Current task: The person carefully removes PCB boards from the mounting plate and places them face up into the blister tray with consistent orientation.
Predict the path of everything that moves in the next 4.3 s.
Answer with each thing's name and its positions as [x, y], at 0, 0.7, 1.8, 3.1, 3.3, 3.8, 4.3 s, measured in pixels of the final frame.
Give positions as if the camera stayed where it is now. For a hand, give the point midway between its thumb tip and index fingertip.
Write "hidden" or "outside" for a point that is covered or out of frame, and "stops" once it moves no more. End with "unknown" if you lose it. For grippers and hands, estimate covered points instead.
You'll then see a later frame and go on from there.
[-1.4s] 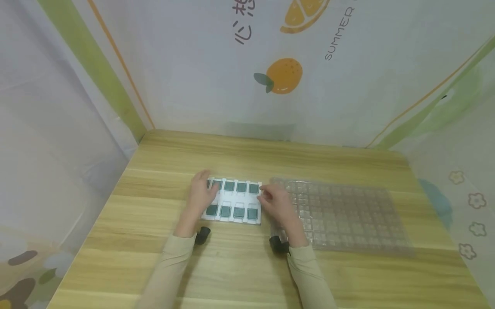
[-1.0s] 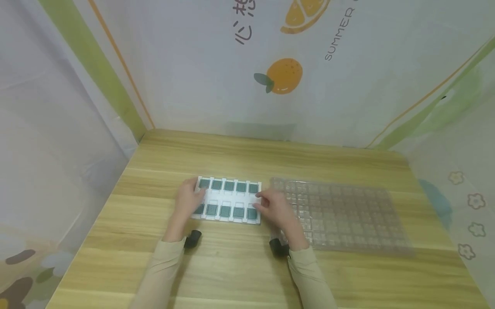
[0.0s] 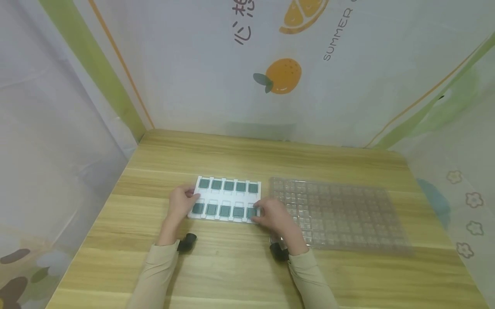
small green square PCB: [251, 213] [252, 213] [263, 204] [278, 183] stops
right hand: [249, 215] [249, 215] [259, 206] [276, 185] stops

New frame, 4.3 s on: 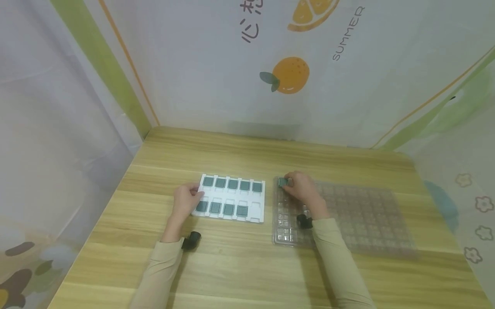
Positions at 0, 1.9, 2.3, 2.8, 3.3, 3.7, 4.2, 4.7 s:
right hand: [281, 183] [278, 190] [275, 194] [269, 198] [261, 201] [255, 204] [249, 207] [241, 209]

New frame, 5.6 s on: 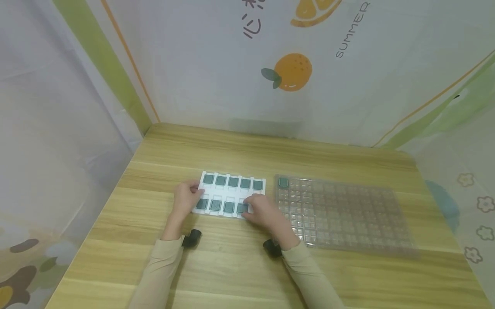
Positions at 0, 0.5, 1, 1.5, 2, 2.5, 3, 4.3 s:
small green square PCB: [243, 208] [242, 208] [246, 206] [251, 204] [258, 202] [267, 197] [277, 195] [294, 183]
right hand: [239, 210] [239, 210] [242, 208] [248, 207] [254, 204] [263, 200] [273, 197] [291, 186]

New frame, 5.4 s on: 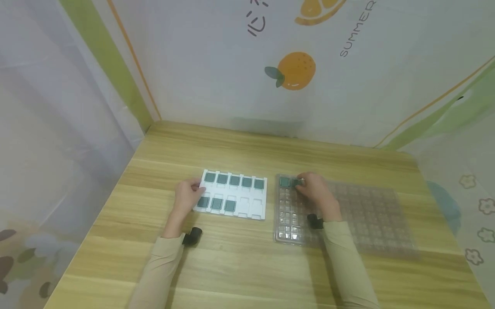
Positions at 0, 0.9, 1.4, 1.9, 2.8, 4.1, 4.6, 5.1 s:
right hand: [294, 182] [290, 183] [284, 187] [279, 188] [256, 199] [232, 204] [227, 207] [227, 206]

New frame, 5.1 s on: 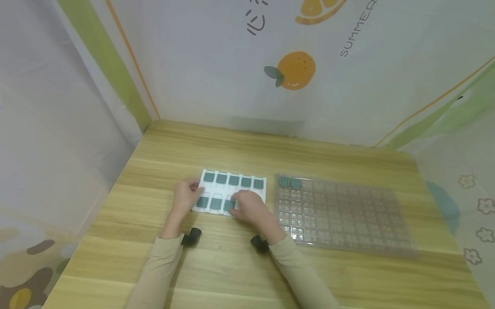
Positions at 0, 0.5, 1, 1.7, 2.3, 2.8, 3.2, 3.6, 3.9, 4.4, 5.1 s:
small green square PCB: [229, 205] [230, 205] [234, 204] [251, 196] [261, 192] [268, 191] [275, 190] [283, 189] [287, 189] [298, 189] [310, 184]
right hand: [226, 206] [227, 207] [232, 205] [247, 197] [258, 195] [264, 194] [272, 193] [280, 192] [284, 192] [296, 191] [309, 185]

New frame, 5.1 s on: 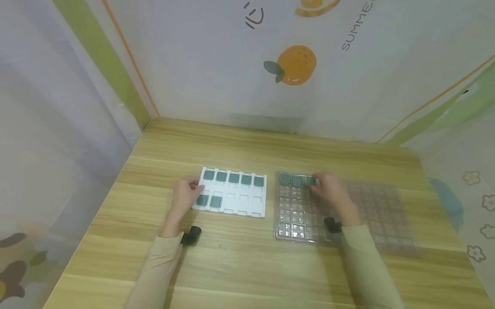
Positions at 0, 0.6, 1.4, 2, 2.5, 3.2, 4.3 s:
right hand: [310, 183] [308, 182] [302, 182] [294, 184] [285, 186] [274, 189] [255, 196]

